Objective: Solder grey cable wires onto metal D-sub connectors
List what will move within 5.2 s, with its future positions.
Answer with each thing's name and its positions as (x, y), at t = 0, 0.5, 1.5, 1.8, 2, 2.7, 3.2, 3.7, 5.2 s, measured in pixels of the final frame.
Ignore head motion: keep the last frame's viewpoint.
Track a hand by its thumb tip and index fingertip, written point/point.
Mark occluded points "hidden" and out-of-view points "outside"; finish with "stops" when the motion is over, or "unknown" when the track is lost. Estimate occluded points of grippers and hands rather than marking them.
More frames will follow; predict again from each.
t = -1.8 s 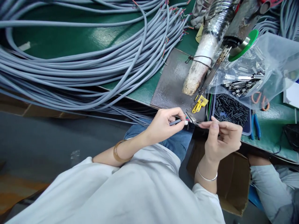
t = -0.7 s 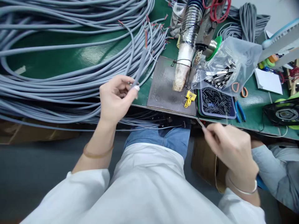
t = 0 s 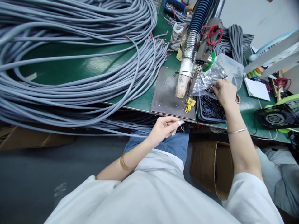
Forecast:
grey cable with stripped coloured wires: (176, 126) (172, 118) (174, 120) (172, 122) (174, 121) (177, 119) (176, 119) (182, 121) (176, 122)
metal D-sub connector: hidden hidden hidden hidden (223, 83) (206, 109) (208, 107) (198, 127) (188, 126)
left hand: (182, 122)/(183, 124) (177, 113)/(175, 115) (180, 115)/(177, 117) (178, 117)/(176, 118) (181, 116)/(177, 118) (183, 116)/(179, 117) (182, 116)/(178, 117) (192, 125)/(191, 118) (187, 125)/(184, 119)

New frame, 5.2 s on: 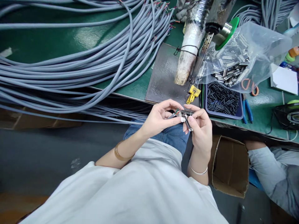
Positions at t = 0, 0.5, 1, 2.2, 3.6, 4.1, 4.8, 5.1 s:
grey cable with stripped coloured wires: (173, 116) (174, 117) (171, 113) (180, 119) (173, 119) (175, 107) (175, 100) (175, 98)
metal D-sub connector: (187, 121) (187, 123) (195, 109) (189, 108) (184, 111) (188, 105) (189, 96) (190, 95)
left hand: (186, 121)/(183, 112) (186, 122)/(184, 115) (185, 121)/(180, 108) (189, 124)/(182, 121) (184, 121)/(179, 120) (187, 107)/(177, 107) (187, 95)/(178, 99) (186, 95)/(178, 98)
right hand: (188, 117)/(191, 121) (187, 116)/(190, 121) (191, 116)/(193, 118) (189, 116)/(188, 115) (185, 119)/(184, 118) (194, 110)/(196, 113) (189, 102)/(191, 106) (189, 101)/(191, 105)

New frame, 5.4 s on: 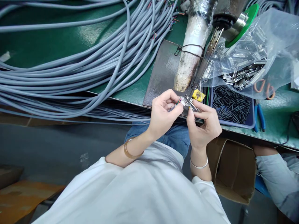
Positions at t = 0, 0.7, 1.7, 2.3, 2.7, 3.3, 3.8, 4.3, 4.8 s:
grey cable with stripped coloured wires: (175, 106) (175, 106) (174, 108) (175, 109) (175, 109) (175, 111) (175, 109) (175, 110) (175, 115)
metal D-sub connector: (190, 103) (191, 102) (190, 104) (190, 102) (191, 104) (191, 108) (192, 104) (190, 105) (191, 112)
left hand: (186, 104)/(178, 106) (188, 102)/(179, 105) (188, 104)/(179, 107) (187, 106)/(181, 109) (186, 108)/(181, 109) (185, 109)/(183, 110) (187, 106)/(186, 108) (184, 108)/(183, 110) (185, 114)/(185, 114)
right hand: (189, 110)/(190, 115) (190, 107)/(191, 112) (189, 110)/(192, 115) (189, 107)/(191, 112) (189, 109)/(190, 115) (200, 120)/(204, 119) (192, 111)/(194, 113) (190, 113)/(192, 116) (190, 118)/(191, 122)

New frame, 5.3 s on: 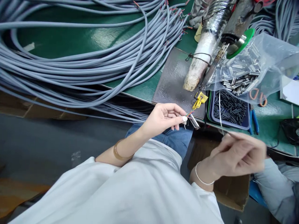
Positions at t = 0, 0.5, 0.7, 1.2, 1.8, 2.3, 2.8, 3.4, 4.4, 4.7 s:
grey cable with stripped coloured wires: (180, 118) (181, 123) (181, 122) (180, 118) (180, 115) (180, 113) (180, 107) stops
metal D-sub connector: (194, 121) (190, 120) (190, 121) (190, 124) (191, 115) (192, 110) (194, 103) stops
thin metal tweezers: (225, 132) (209, 125) (204, 123) (194, 118) (195, 119) hidden hidden hidden hidden hidden
left hand: (189, 120)/(186, 117) (193, 130)/(186, 121) (193, 125)/(189, 119) (193, 122)/(184, 118) (190, 116)/(182, 114) (190, 116)/(183, 113) (190, 106)/(186, 107) (191, 103)/(187, 105) (191, 105)/(186, 106) (191, 106)/(189, 107)
right hand: (244, 135)/(231, 129) (192, 122)/(190, 122) (193, 122)/(191, 124) (195, 123)/(194, 117) (203, 123)/(206, 124) (194, 118)/(195, 118) (197, 114)/(198, 118) (196, 111)/(198, 114) stops

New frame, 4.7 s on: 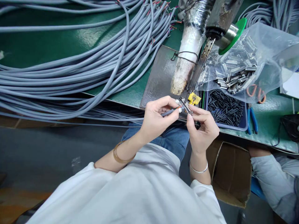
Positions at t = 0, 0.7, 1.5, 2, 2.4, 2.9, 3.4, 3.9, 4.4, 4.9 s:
grey cable with stripped coloured wires: (170, 112) (169, 110) (169, 121) (169, 131) (170, 132) (173, 128) (170, 129) (169, 127) (170, 128) (167, 125)
metal D-sub connector: (185, 106) (186, 103) (183, 119) (187, 123) (187, 122) (183, 123) (181, 128) (178, 128) (181, 126) (176, 126)
left hand: (180, 110)/(178, 112) (180, 108)/(177, 109) (177, 124)/(179, 114) (182, 133)/(181, 126) (180, 133)/(186, 125) (184, 130)/(181, 127) (183, 135)/(177, 131) (181, 131)/(173, 127) (185, 133)/(177, 128) (181, 128)/(171, 125)
right hand: (188, 116)/(188, 120) (188, 112)/(187, 115) (191, 122)/(191, 124) (185, 128)/(183, 131) (185, 128)/(185, 133) (184, 127)/(184, 128) (183, 128)/(181, 129) (191, 129)/(188, 121) (186, 132)/(182, 122) (188, 130)/(185, 122)

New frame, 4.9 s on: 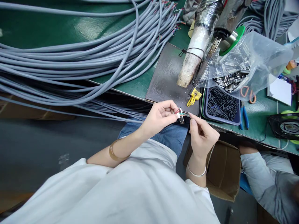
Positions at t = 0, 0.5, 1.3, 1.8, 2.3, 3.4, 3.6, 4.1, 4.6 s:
grey cable with stripped coloured wires: (172, 115) (174, 118) (176, 117) (173, 115) (176, 107) (175, 101) (175, 100) (174, 102) (174, 104)
metal D-sub connector: (181, 116) (183, 121) (189, 119) (184, 111) (186, 102) (188, 96) (189, 96) (188, 97) (188, 100)
thin metal tweezers: (187, 114) (185, 117) hidden hidden hidden hidden hidden hidden (195, 107)
left hand: (185, 117)/(176, 116) (187, 121)/(179, 120) (186, 119)/(181, 117) (184, 115)/(177, 114) (185, 106)/(179, 106) (185, 100)/(180, 100) (185, 100)/(181, 101) (185, 102)/(179, 102) (185, 105)/(178, 104)
right hand: (191, 121)/(188, 114) (185, 123)/(183, 115) (217, 122)/(209, 124) (188, 119)/(190, 120) (189, 113)/(189, 116) (190, 106)/(191, 109) (190, 104)/(191, 107) (191, 106)/(191, 108) (197, 112)/(200, 110)

